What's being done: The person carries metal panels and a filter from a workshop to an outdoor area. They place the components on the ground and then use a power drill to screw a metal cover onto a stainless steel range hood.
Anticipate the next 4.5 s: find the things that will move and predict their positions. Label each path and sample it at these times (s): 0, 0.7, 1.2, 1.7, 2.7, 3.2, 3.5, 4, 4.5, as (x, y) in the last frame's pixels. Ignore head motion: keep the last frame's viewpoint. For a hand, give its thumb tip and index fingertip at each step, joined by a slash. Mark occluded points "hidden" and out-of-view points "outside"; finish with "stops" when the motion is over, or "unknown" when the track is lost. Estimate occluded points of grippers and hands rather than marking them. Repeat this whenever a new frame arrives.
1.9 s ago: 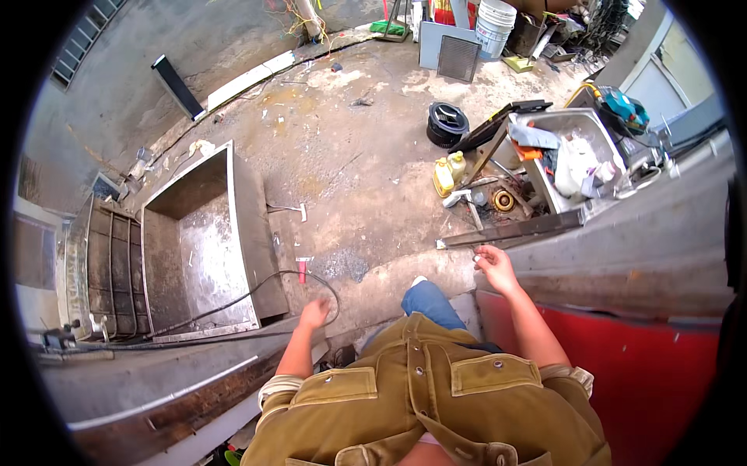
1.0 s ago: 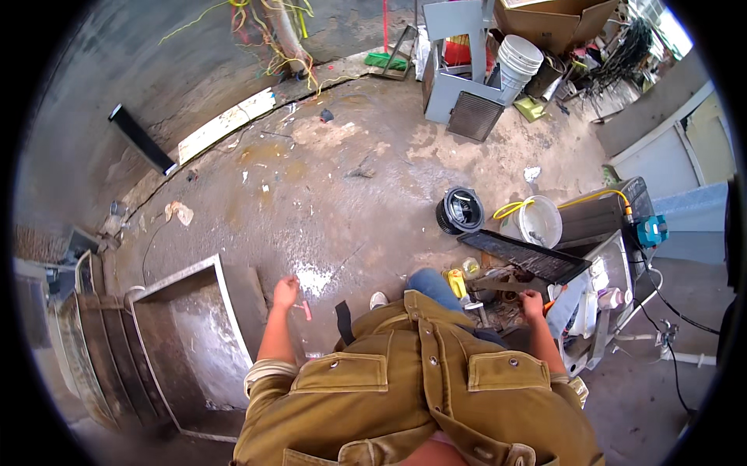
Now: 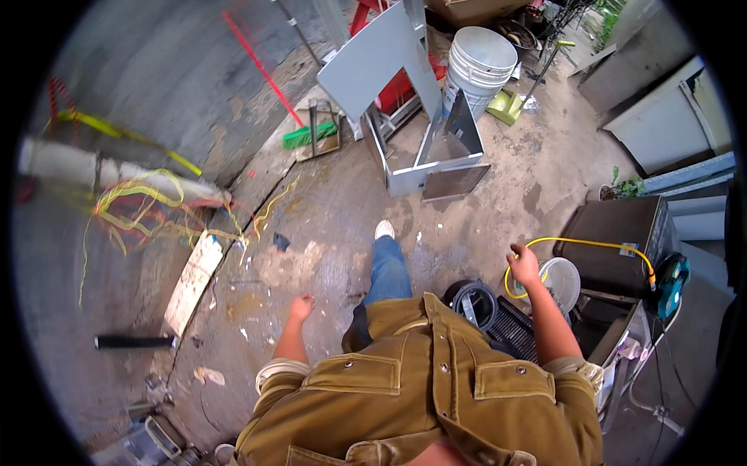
dark slotted grease filter: (455, 183) hidden hidden (470, 208) (510, 232) (506, 238) (515, 256) (510, 271) (491, 277)
flat tarnished metal plate: (373, 146) hidden hidden (347, 155) (374, 175) (523, 193) (520, 224) (510, 241) (508, 240)
left hand: (312, 297)/(313, 299) (367, 157)/(365, 159) (368, 166)/(371, 166) (357, 169)/(354, 171) (320, 174)/(324, 171) (500, 190)/(501, 188) (502, 226)/(504, 225) (497, 249)/(499, 248) (507, 225)/(506, 227)
right hand: (510, 257)/(514, 247) (483, 181)/(490, 169) (483, 183)/(484, 179) (478, 195)/(476, 194) (530, 240)/(531, 245) (523, 233)/(519, 235) (530, 236)/(522, 238) (516, 253)/(513, 253) (521, 252)/(520, 251)

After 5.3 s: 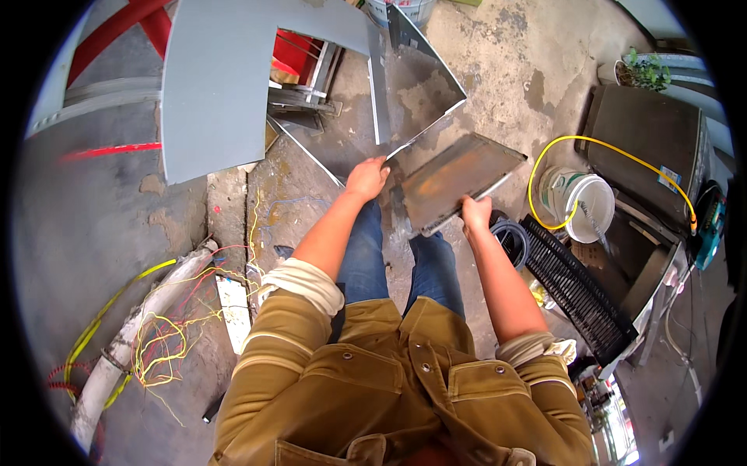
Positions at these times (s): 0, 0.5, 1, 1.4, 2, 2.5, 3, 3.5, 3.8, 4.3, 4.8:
U-shaped stainless steel duct cover: (403, 111) (403, 128) (404, 134) (400, 130) (466, 187) (496, 244) (450, 278) (412, 314) (416, 353) (408, 394) (448, 418)
gray metal panel with rectangular cutout: (222, 76) (222, 76) (222, 76) (222, 76) (222, 76) (234, 55) (274, 70) (419, 308) (467, 449) (483, 441) (527, 430)
flat tarnished metal plate: (461, 181) (432, 142) (428, 148) (420, 166) (480, 241) (482, 308) (419, 321) (403, 351) (393, 384) (385, 408) (428, 431)
left hand: (387, 171)/(383, 158) (382, 166)/(389, 160) (382, 167)/(389, 160) (368, 174)/(373, 163) (169, 206)/(160, 187) (192, 39)/(179, 41) (259, 13)/(259, 7) (427, 399)/(444, 357) outside outside (524, 450)/(528, 450)
right hand: (464, 197)/(466, 193) (416, 149)/(420, 150) (415, 147)/(423, 151) (423, 154)/(431, 155) (498, 223)/(502, 223) (500, 295)/(503, 296) (439, 323)/(440, 324) (408, 350)/(411, 350) (399, 386)/(401, 385) (391, 413)/(390, 411) (431, 434)/(430, 433)

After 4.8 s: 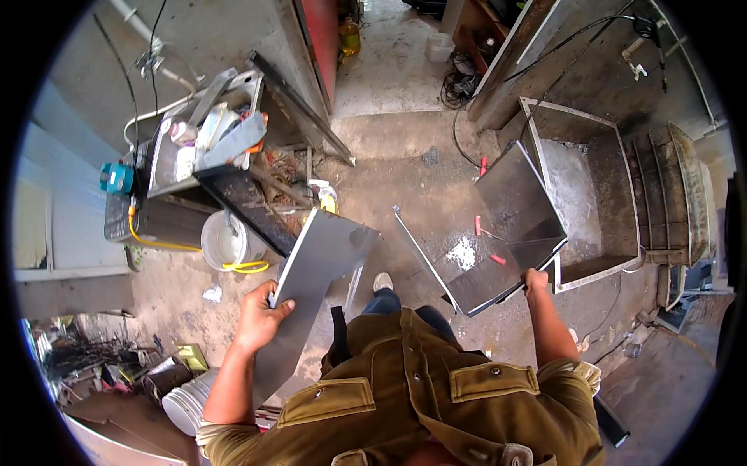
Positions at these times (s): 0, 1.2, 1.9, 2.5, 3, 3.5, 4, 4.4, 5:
U-shaped stainless steel duct cover: (502, 245) (451, 10) outside outside outside outside outside outside outside
gray metal panel with rectangular cutout: (309, 274) outside outside outside outside outside outside outside outside
flat tarnished metal plate: (518, 284) (465, 25) outside outside outside outside outside outside outside
left hand: (293, 304)/(284, 303) outside outside outside outside outside outside outside outside
right hand: (524, 274)/(525, 274) (466, 17)/(469, 19) outside outside outside outside outside outside outside

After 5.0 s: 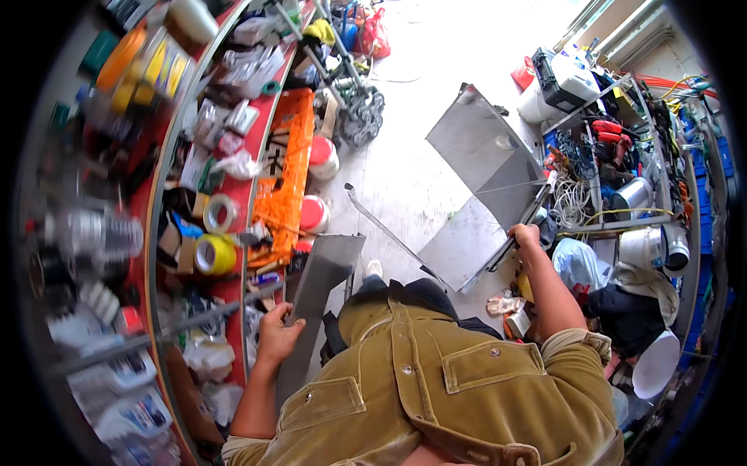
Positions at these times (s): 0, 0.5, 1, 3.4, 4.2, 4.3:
U-shaped stainless steel duct cover: (481, 192) (512, 65) (513, 10) outside outside outside
gray metal panel with rectangular cutout: (317, 285) (363, 152) (406, 53) outside outside outside
flat tarnished metal plate: (505, 247) (524, 129) (530, 59) outside hidden hidden
left hand: (303, 324)/(294, 317) (384, 102)/(380, 98) (427, 4)/(423, 3) outside outside outside
right hand: (509, 231)/(513, 233) (526, 119)/(528, 121) (531, 52)/(533, 54) outside outside outside

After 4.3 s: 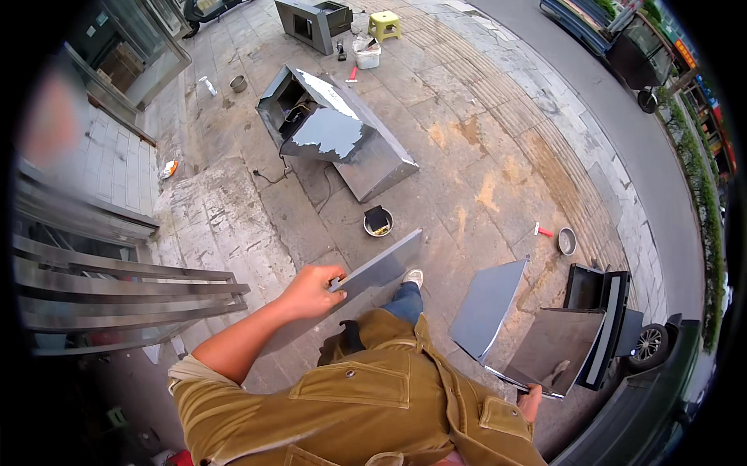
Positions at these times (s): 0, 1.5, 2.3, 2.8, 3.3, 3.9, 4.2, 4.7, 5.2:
U-shaped stainless steel duct cover: (537, 344) (521, 29) (454, 6) (431, 2) (423, 6) stops
gray metal panel with rectangular cutout: (362, 280) (410, 47) (338, 75) (343, 71) stops
dark slotted grease filter: hidden hidden hidden hidden hidden (467, 30) (485, 23) (509, 5) outside
flat tarnished metal plate: hidden hidden (484, 27) (452, 28) (441, 34) (458, 30) (476, 22) outside outside
left hand: (344, 294)/(343, 281) (418, 10)/(414, 10) (319, 45)/(305, 44) (376, 48)/(366, 50) (412, 44)/(406, 48) (426, 13)/(424, 14) (457, 6)/(457, 4) outside outside
right hand: (533, 382)/(532, 384) (543, 61)/(544, 61) (484, 21)/(484, 22) (452, 25)/(453, 25) (440, 31)/(442, 32) (467, 27)/(469, 30) (487, 19)/(489, 21) (509, 0)/(509, 2) outside

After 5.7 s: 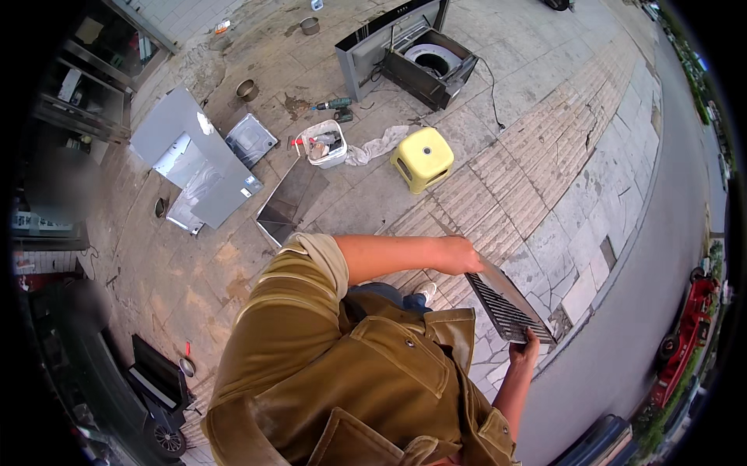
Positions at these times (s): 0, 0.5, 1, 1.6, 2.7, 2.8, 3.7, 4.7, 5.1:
dark slotted grease filter: (502, 312) (513, 187) (459, 83) (348, 63) (291, 131) (291, 131) hidden hidden hidden
flat tarnished metal plate: (511, 294) (408, 132) (326, 50) (243, 56) (231, 106) (235, 97) (427, 8) (451, 67) (449, 76)
left hand: (464, 266)/(469, 266) (376, 147)/(384, 138) (306, 53)/(306, 48) (228, 66)/(222, 69) (211, 118)/(207, 120) (211, 108)/(209, 110) outside (418, 46)/(425, 51) (420, 60)/(422, 61)
right hand: (528, 327)/(530, 317) (534, 190)/(534, 189) (474, 78)/(474, 79) (351, 61)/(352, 64) (315, 128)/(318, 131) (327, 114)/(331, 118) (470, 28)/(468, 33) (487, 88)/(486, 90) (489, 94)/(488, 97)

